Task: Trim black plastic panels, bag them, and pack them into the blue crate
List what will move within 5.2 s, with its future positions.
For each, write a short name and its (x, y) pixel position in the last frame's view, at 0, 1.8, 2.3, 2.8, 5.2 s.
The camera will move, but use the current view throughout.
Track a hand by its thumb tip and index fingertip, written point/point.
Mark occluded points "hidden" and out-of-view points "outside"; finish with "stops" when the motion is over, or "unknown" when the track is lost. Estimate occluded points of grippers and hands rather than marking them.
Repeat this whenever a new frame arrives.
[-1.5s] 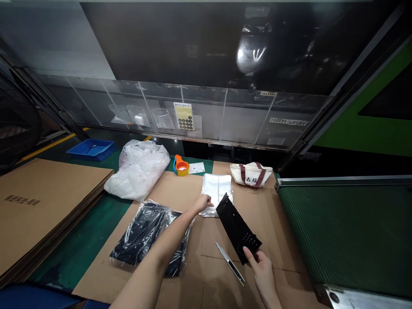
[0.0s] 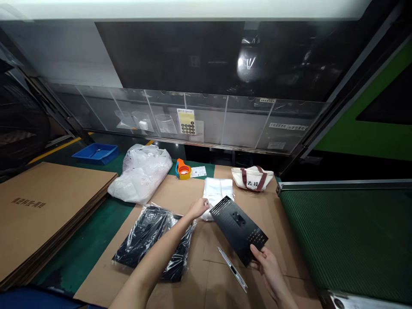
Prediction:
black slotted plastic panel: (238, 229) (223, 243) (210, 265) (218, 241) hidden
clear plastic bag: (212, 206) (216, 228) (200, 248) (217, 238) hidden
left hand: (211, 206)/(209, 206) (213, 231)/(212, 222) (228, 252)/(233, 234) (237, 290)/(245, 261) unknown

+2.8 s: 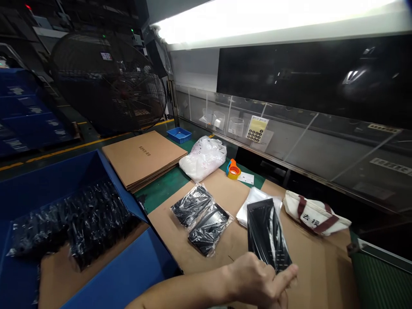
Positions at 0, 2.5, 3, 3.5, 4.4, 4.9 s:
black slotted plastic panel: (266, 238) hidden (211, 227) stops
black slotted plastic panel: hidden hidden (262, 247) (254, 243) (250, 253) (257, 260)
silver utility knife: (267, 270) (267, 270) (267, 270) (267, 270) (298, 250) (305, 244)
clear plastic bag: (266, 234) hidden (211, 227) stops

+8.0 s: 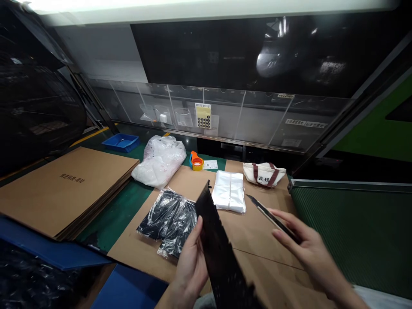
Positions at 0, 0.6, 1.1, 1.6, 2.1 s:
black slotted plastic panel: (220, 253) (211, 222) (245, 234) (249, 234) (251, 233)
silver utility knife: (273, 220) (247, 261) (254, 274) stops
left hand: (207, 221)/(210, 222) (203, 228)/(196, 213) (202, 236)/(206, 222) (197, 227)/(207, 228) (202, 216)/(211, 216)
right hand: (274, 234)/(267, 216) (250, 250)/(248, 244) (284, 232)/(274, 226) (294, 223)/(275, 219) (304, 233)/(276, 234)

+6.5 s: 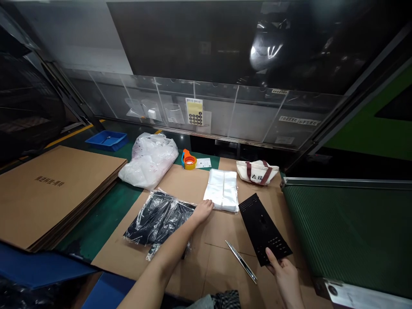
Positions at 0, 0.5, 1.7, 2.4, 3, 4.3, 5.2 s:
black slotted plastic panel: (264, 228) (258, 227) (231, 218) (239, 215) (241, 230) (233, 223) (174, 235)
clear plastic bag: (221, 191) (221, 191) (218, 191) (218, 190) (224, 203) (233, 221) (174, 235)
left hand: (214, 209)/(215, 207) (214, 205)/(219, 200) (217, 197)/(215, 197) (213, 191)/(211, 192) (221, 206)/(220, 205) (240, 277)/(246, 247) (169, 224)/(166, 217)
right hand: (266, 250)/(265, 254) (261, 245)/(259, 246) (236, 236)/(233, 236) (245, 234)/(244, 241) (251, 248)/(248, 243) (233, 259)/(231, 250) (195, 259)/(195, 251)

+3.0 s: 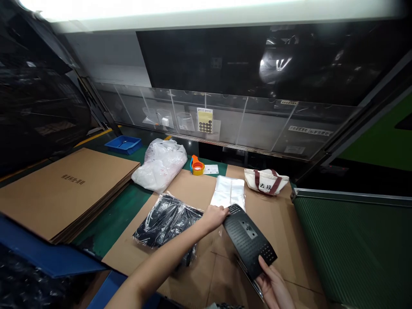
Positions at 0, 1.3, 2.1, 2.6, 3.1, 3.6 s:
black slotted plastic panel: (248, 240) (242, 231) (182, 239) (186, 240) (196, 233) (199, 242)
clear plastic bag: (232, 210) (241, 230) (181, 239) (185, 240) (195, 233) (199, 242)
stack of bagged black panels: (183, 233) (183, 233) (183, 233) (184, 242) (193, 236) (197, 244)
left hand: (229, 213)/(228, 213) (248, 287)/(255, 256) (176, 228)/(174, 221) (185, 230)/(177, 226) (192, 251)/(188, 226) unknown
right hand: (260, 260)/(256, 255) (241, 269)/(238, 260) (201, 265)/(202, 258) (188, 236)/(188, 237) (197, 249)/(197, 239) (200, 245)/(201, 237)

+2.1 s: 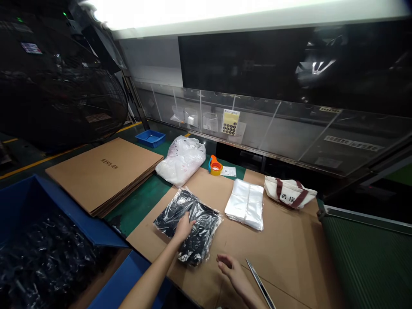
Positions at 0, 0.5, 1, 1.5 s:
black slotted plastic panel: (198, 233) (202, 235) (214, 231) (217, 240)
clear plastic bag: (198, 233) (202, 235) (214, 231) (217, 240)
stack of bagged black panels: (198, 238) (202, 238) (214, 234) (217, 242)
left hand: (195, 221)/(192, 214) (203, 225)/(194, 220) (211, 247)/(207, 222) unknown
right hand: (219, 263)/(217, 256) (206, 232)/(204, 232) (216, 246)/(215, 236) (218, 243)/(219, 236)

